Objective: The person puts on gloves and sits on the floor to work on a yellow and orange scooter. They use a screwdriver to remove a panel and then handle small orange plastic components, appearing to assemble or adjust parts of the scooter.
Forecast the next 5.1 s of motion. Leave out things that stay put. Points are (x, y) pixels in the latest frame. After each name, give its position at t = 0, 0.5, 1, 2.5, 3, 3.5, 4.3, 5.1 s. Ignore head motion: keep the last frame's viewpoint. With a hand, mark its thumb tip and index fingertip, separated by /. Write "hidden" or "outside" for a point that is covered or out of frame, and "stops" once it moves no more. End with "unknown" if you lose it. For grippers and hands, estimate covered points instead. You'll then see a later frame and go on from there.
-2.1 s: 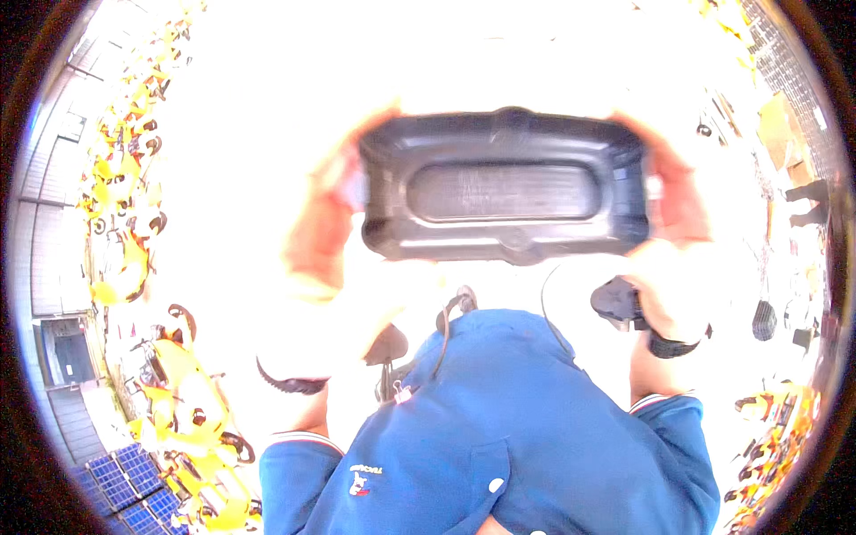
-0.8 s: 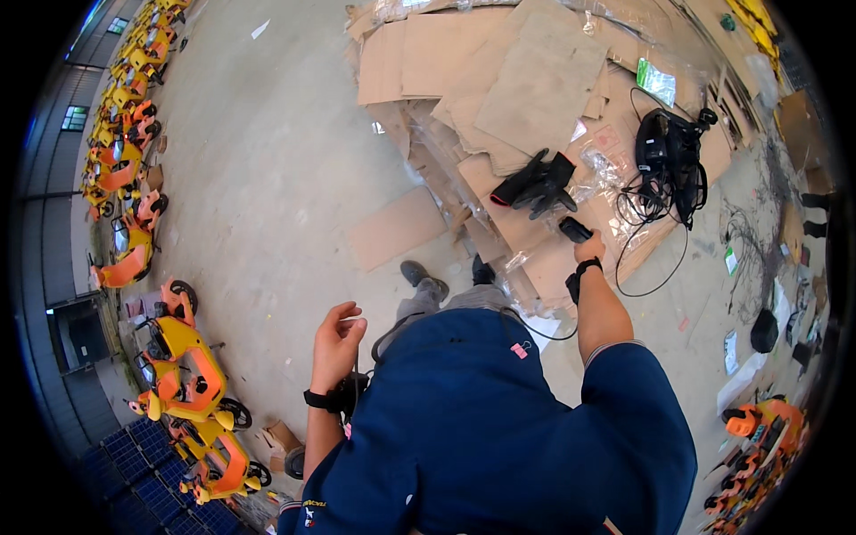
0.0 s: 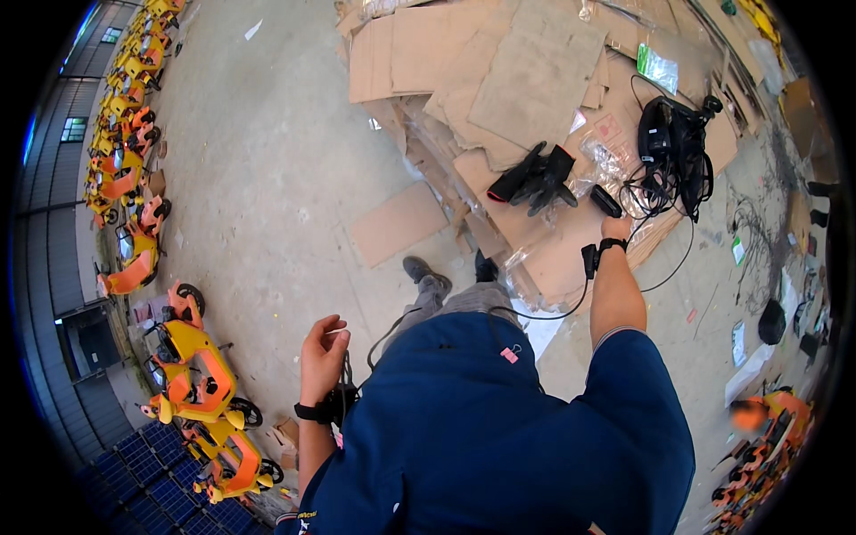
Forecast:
small black lens cap: hidden hidden hidden hidden hidden (338, 222) (336, 228) (350, 272)
left hand: (345, 333)/(338, 316) (305, 259)/(306, 248) (314, 260)/(321, 250) (321, 252)/(322, 242) (340, 244)/(346, 235) (305, 246)/(303, 233) (403, 291)/(398, 282) (360, 345)/(381, 331)
right hand: (612, 218)/(625, 215) (442, 234)/(437, 223) (353, 372)/(318, 348) (351, 359)/(335, 334) (357, 359)/(340, 330) (326, 196)/(324, 209) (323, 209)/(324, 225) (331, 314)/(320, 322)

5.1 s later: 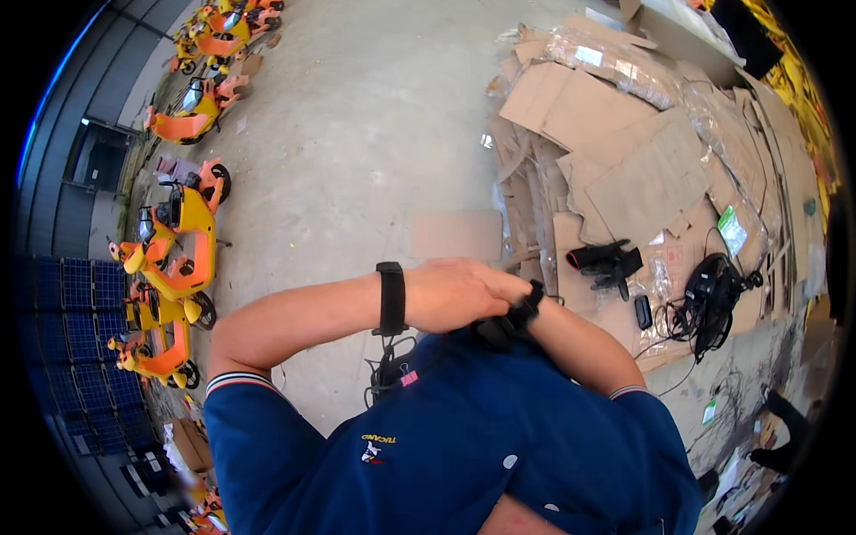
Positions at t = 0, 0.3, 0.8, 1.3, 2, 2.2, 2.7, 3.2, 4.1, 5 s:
small black lens cap: (487, 253) (485, 271) (524, 247) (636, 309) hidden hidden hidden hidden hidden hidden
black glove with red cuff trim: (595, 255) (595, 255) (595, 255) (595, 255) (595, 255) (595, 255) (595, 255) (603, 254) (536, 217) (296, 100)
black glove with red cuff trim: (617, 270) (617, 270) (617, 270) (617, 270) (617, 270) (617, 268) (599, 274) (558, 278) (516, 229) (285, 92)
left hand: (469, 320)/(492, 317) (478, 287)/(501, 266) (517, 274)/(528, 232) (344, 257)/(341, 255) (323, 302)/(323, 304) (323, 305)/(323, 306) (322, 326)/(323, 327) (316, 319)/(318, 320) (312, 195)/(314, 194) (294, 104)/(291, 96)
right hand: (433, 278)/(415, 280) (467, 236)/(444, 246) (515, 246)/(504, 235) (641, 311)/(638, 314) (625, 284)/(629, 291) (623, 265)/(639, 275) (603, 272)/(603, 277) (572, 264)/(582, 252) (550, 220)/(556, 215) (312, 100)/(313, 96)

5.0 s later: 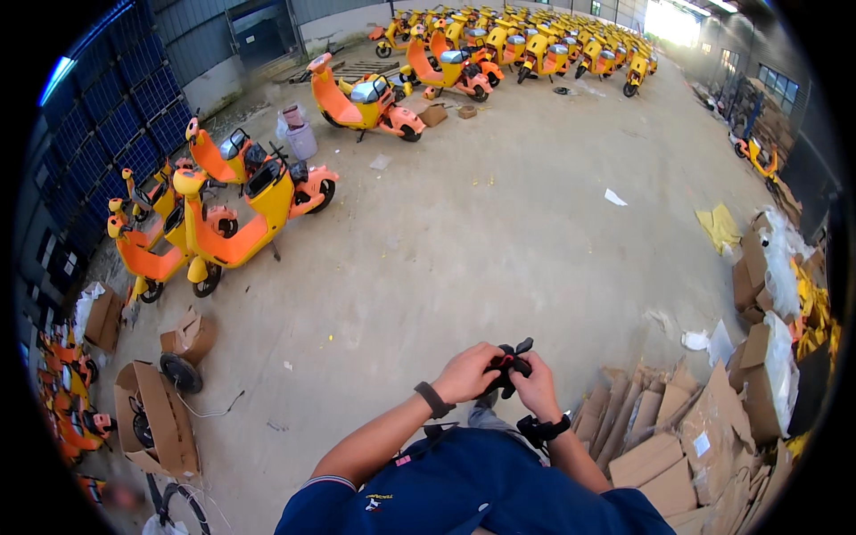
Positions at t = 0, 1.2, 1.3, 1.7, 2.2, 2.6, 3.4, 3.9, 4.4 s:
black glove with red cuff trim: (503, 364) (497, 156) (489, 150) (472, 131) (477, 105) (487, 102) (469, 83) (471, 69) (485, 65)
black glove with red cuff trim: (512, 374) (536, 181) (531, 172) (516, 148) (505, 122) (515, 124) (495, 96) (486, 79) (474, 72)
left hand: (498, 373)/(502, 355) (492, 155)/(494, 157) (486, 149)/(485, 152) (467, 132)/(466, 136) (471, 108)/(472, 108) (484, 103)/(482, 103) (467, 83)/(467, 85) (469, 70)/(468, 72) (484, 65)/(483, 67)
right hand: (513, 370)/(517, 363) (544, 171)/(542, 176) (541, 162)/(538, 166) (526, 138)/(523, 141) (515, 116)/(510, 116) (519, 119)/(518, 118) (499, 91)/(502, 92) (491, 74)/(488, 74) (483, 68)/(482, 70)

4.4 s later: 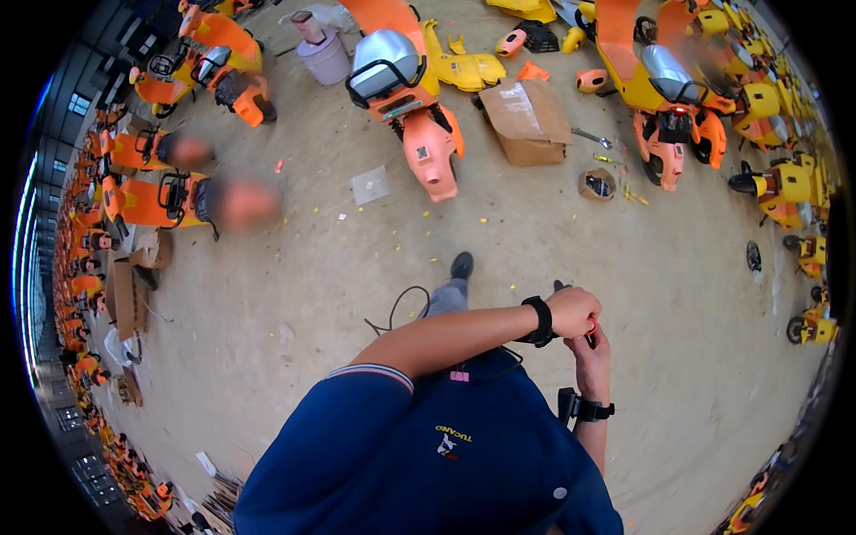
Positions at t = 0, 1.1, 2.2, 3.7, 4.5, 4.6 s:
black glove with red cuff trim: (590, 329) (557, 356) (578, 308) (615, 206) (647, 159) (647, 159)
black glove with red cuff trim: (560, 288) (553, 366) (569, 309) (607, 207) (639, 155) (639, 155)
left hand: (589, 324)/(584, 323) (449, 161)/(446, 165) (507, 131)/(502, 133) (562, 48)/(560, 50) (677, 51)/(674, 52) (678, 52)/(676, 53)
right hand: (573, 331)/(576, 317) (566, 362)/(563, 356) (585, 320)/(583, 316) (626, 207)/(627, 207) (654, 169)/(651, 167) (654, 169)/(651, 167)

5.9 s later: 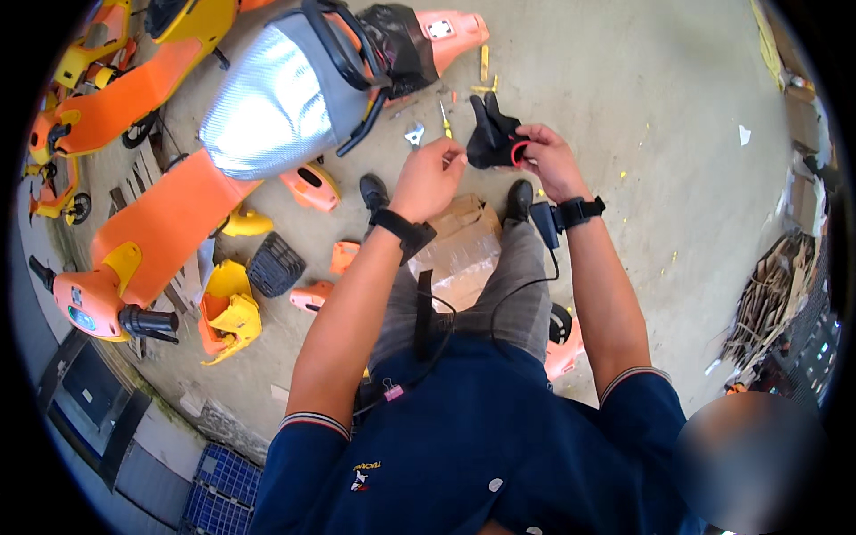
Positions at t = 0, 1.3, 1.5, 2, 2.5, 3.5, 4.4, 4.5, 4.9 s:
black glove with red cuff trim: (499, 136) (470, 152) (468, 147) (469, 147) (467, 151) (448, 129) (452, 132) (447, 134) (443, 151)
black glove with red cuff trim: (483, 140) (459, 146) (454, 149) (437, 144) (421, 150) (449, 163) (428, 176) (432, 186) (430, 191)
left hand: (462, 159)/(460, 157) (458, 152)/(458, 141) (459, 146)/(456, 141) (437, 132)/(439, 131) (415, 146)/(420, 138) (452, 157)/(446, 144) (436, 147)/(427, 153) (444, 153)/(436, 153) (450, 162)/(440, 163)
right hand: (526, 151)/(518, 134) (470, 141)/(464, 133) (468, 129)/(463, 121) (475, 129)/(466, 121) (471, 135)/(463, 136) (454, 134)/(451, 132) (463, 128)/(461, 128) (458, 133)/(457, 133) (442, 147)/(445, 151)

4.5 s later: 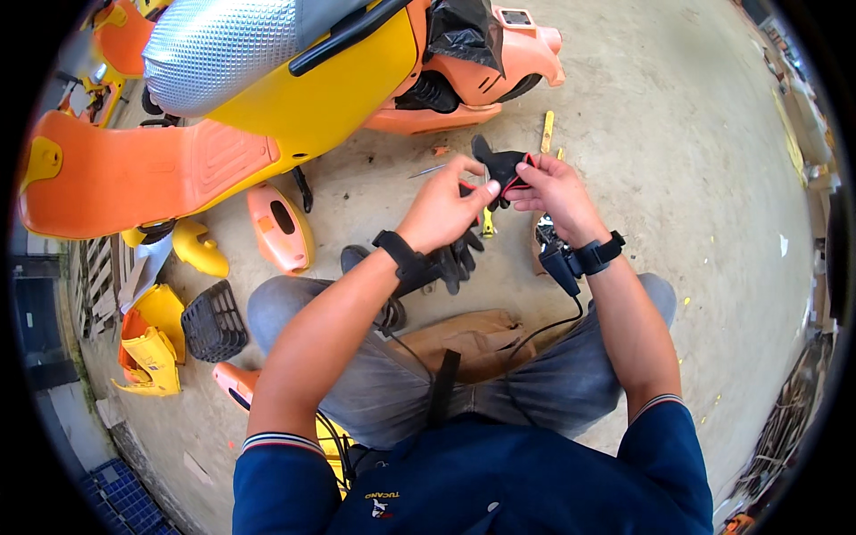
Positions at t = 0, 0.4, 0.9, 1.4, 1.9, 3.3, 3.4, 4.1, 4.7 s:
black glove with red cuff trim: (502, 167) (488, 197) (474, 239) (476, 223) (490, 222) (498, 142) (509, 141) (498, 180) (497, 236)
black glove with red cuff trim: (456, 250) (449, 266) (435, 264) (434, 269) (457, 280) (465, 254) (466, 253) (467, 274) hidden
left hand: (495, 187)/(478, 190) (496, 217)/(478, 222) (454, 204)/(452, 205) (473, 207)/(466, 206) (486, 229)/(480, 222) (512, 189)/(500, 188) (517, 194)/(504, 194) (517, 239)/(502, 238) (476, 247)/(481, 239)
right hand: (522, 165)/(517, 170) (487, 190)/(490, 200) (480, 210)/(485, 198) (478, 228)/(481, 234) (502, 196)/(501, 203) (510, 138)/(492, 120) (516, 135)/(502, 116) (480, 175)/(465, 164) (461, 255)/(462, 254)

